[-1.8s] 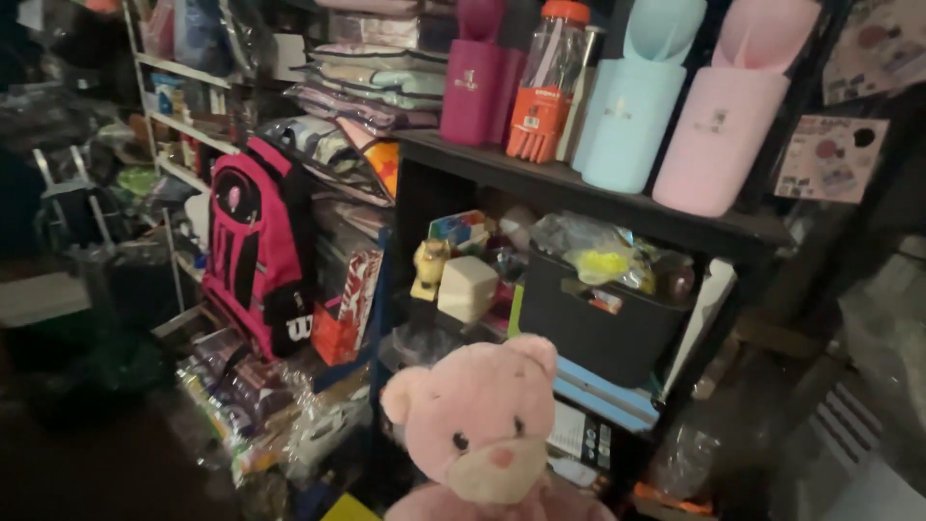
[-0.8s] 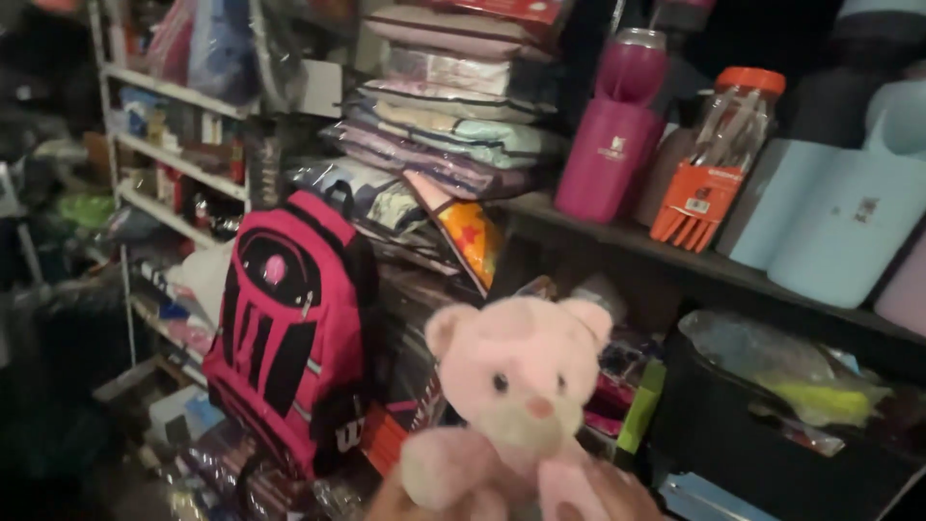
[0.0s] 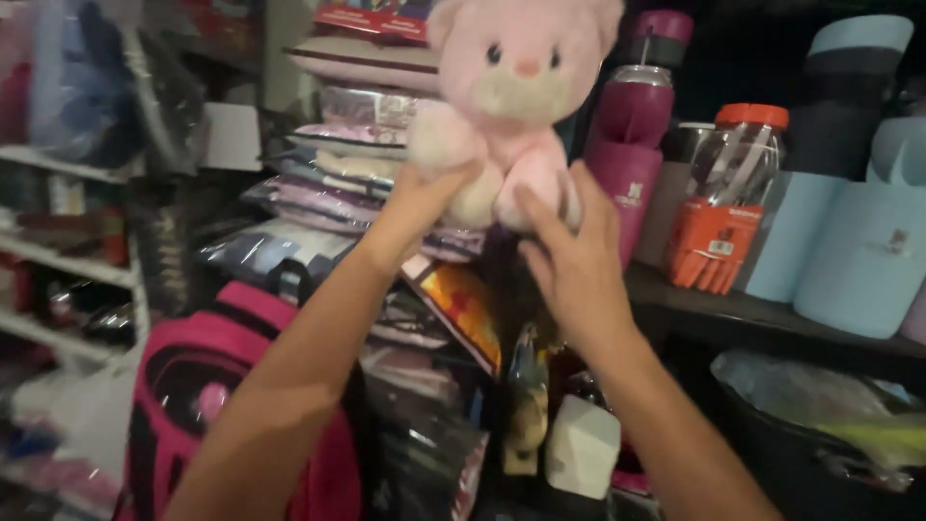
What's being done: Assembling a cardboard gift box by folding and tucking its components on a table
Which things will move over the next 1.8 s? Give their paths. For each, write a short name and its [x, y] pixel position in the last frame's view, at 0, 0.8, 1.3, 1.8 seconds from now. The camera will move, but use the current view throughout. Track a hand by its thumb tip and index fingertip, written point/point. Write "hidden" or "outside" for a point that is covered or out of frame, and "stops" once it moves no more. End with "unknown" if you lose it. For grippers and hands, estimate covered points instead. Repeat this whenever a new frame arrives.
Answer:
pink teddy bear: [509, 104] [507, 73] [518, 91] [534, 103]
left hand: [480, 161]/[475, 142] [485, 156]/[505, 96] [508, 163]/[516, 117] [522, 157]/[534, 127]
right hand: [529, 246]/[523, 194] [516, 136]/[521, 107] [518, 152]/[518, 111] [522, 162]/[538, 121]

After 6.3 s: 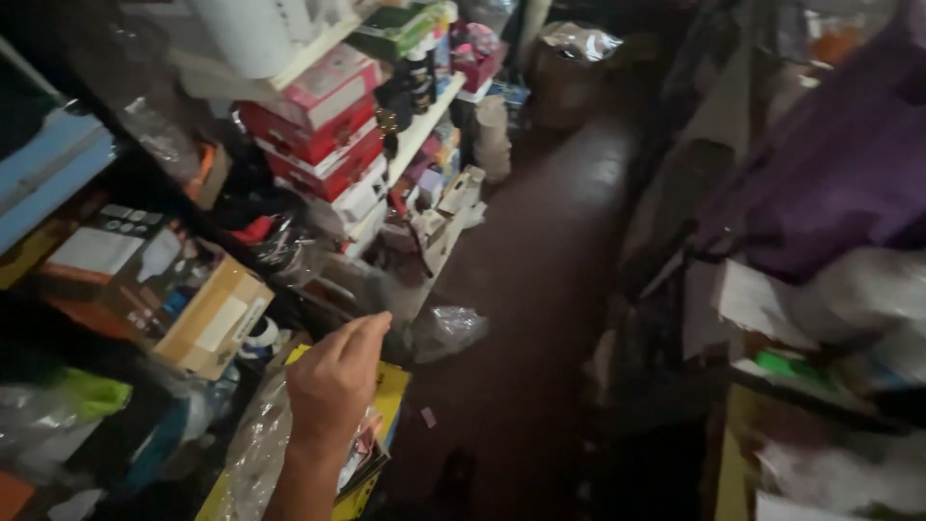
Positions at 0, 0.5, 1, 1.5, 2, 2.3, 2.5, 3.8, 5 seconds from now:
yellow box with black lettering: [369, 412] [369, 412] [369, 412] outside [284, 507] [225, 493] [190, 499] [247, 502] [247, 502]
clear plastic bag of packaging: [263, 441] [263, 441] [263, 441] [303, 438] [246, 442] [2, 484] outside [215, 397] [237, 408]
left hand: [380, 324]/[384, 317] [375, 221]/[374, 213] [168, 492]/[146, 493] outside outside [233, 490]/[183, 517] [248, 496]/[239, 484] [283, 462]/[239, 425] [228, 441]/[210, 440]

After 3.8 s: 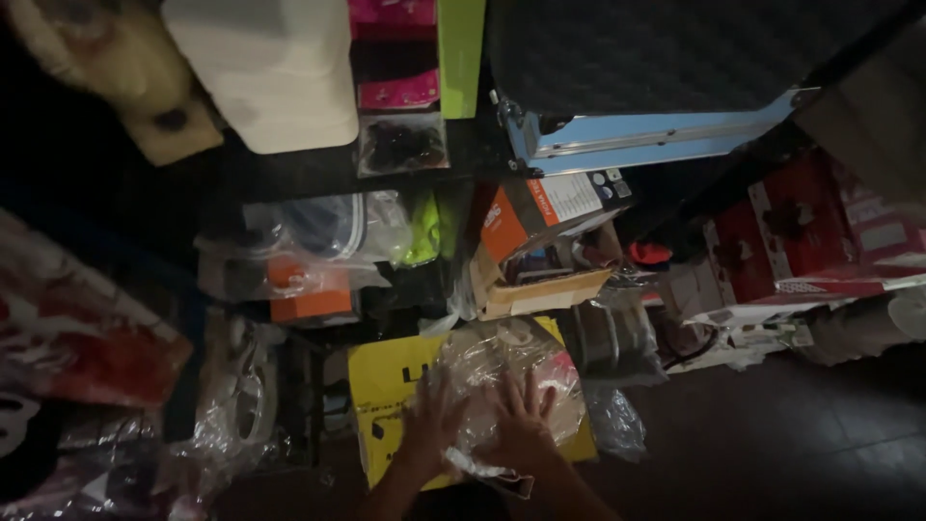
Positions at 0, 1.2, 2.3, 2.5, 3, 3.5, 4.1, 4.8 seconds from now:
clear plastic bag of packaging: [499, 384] [502, 412] [605, 393] [511, 469] outside outside [542, 505] [632, 484]
left hand: [456, 442]/[469, 391] [446, 383]/[434, 358] [573, 475]/[522, 417] [463, 511]/[468, 502] [493, 514]/[487, 469] outside/[495, 426] [480, 520]/[485, 492] [537, 506]/[498, 472]
right hand: [470, 457]/[486, 382] [483, 480]/[507, 392] [569, 433]/[570, 447] [562, 467]/[528, 472] outside/[480, 434] [554, 497]/[520, 454] [570, 440]/[548, 415] [669, 414]/[622, 401]

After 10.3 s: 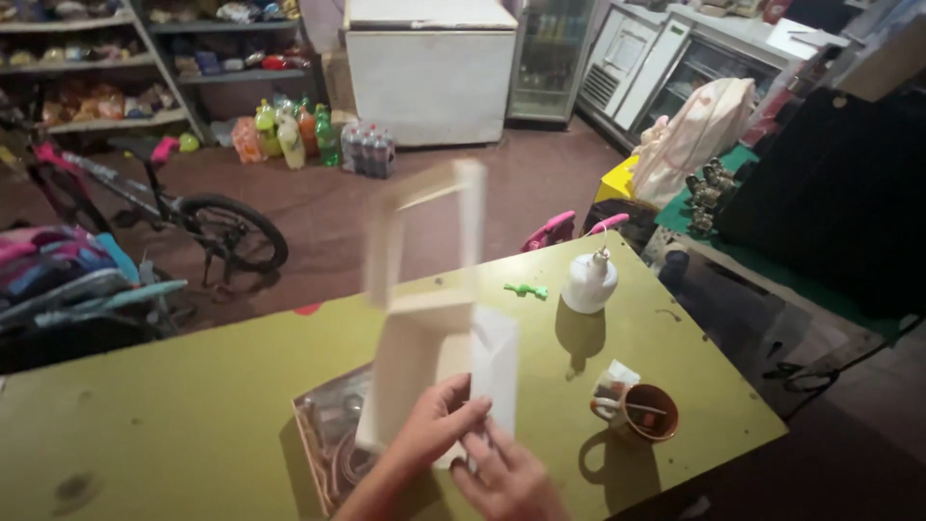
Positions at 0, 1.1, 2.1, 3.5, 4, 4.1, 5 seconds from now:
white cardboard gift box with window lid: [437, 355] [456, 400] [471, 428] [475, 418] [481, 354] [486, 359] [483, 376]
left hand: [488, 404]/[487, 405] [437, 419]/[437, 417] [496, 422]/[482, 413] [446, 405]/[433, 394] [451, 354]/[455, 352] [457, 369]/[462, 366] [485, 432]/[477, 420]
right hand: [462, 461]/[459, 459] [523, 427]/[495, 395] [501, 457]/[502, 422] [543, 441]/[541, 436] [504, 416]/[513, 376] [507, 421]/[518, 376] [509, 433]/[520, 401]

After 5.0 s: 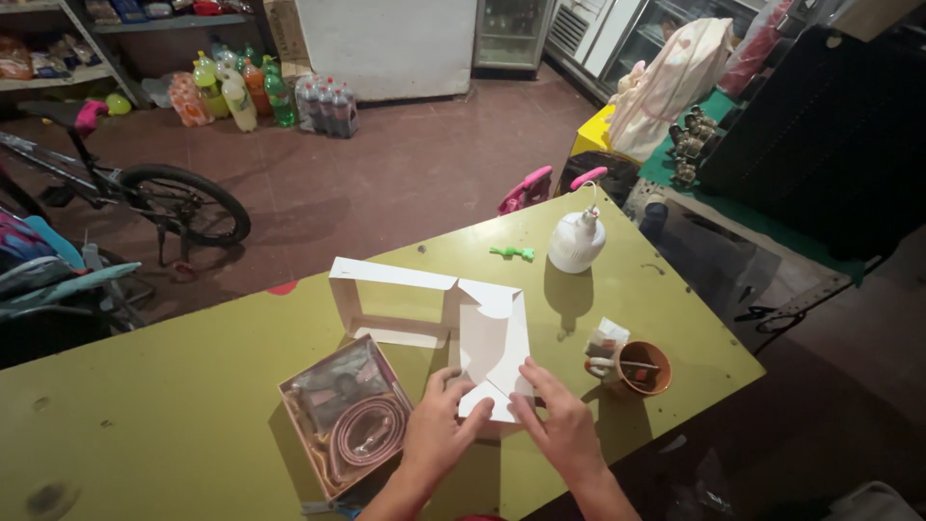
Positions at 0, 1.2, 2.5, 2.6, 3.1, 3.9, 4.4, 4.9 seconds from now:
white cardboard gift box with window lid: [480, 344] [481, 348] [502, 357] stops
left hand: [488, 401]/[477, 389] [531, 438]/[504, 366] [518, 388]/[528, 388] [511, 390]/[528, 384] [525, 402]/[543, 348] [548, 371]/[552, 350] [548, 383]/[548, 347] [556, 352]/[537, 343]
right hand: [513, 400]/[521, 367] [503, 412]/[529, 377] [556, 426]/[562, 392] [556, 426]/[561, 393] [548, 430]/[555, 396] [561, 428]/[571, 394] [544, 417]/[565, 384] [553, 388]/[557, 353]

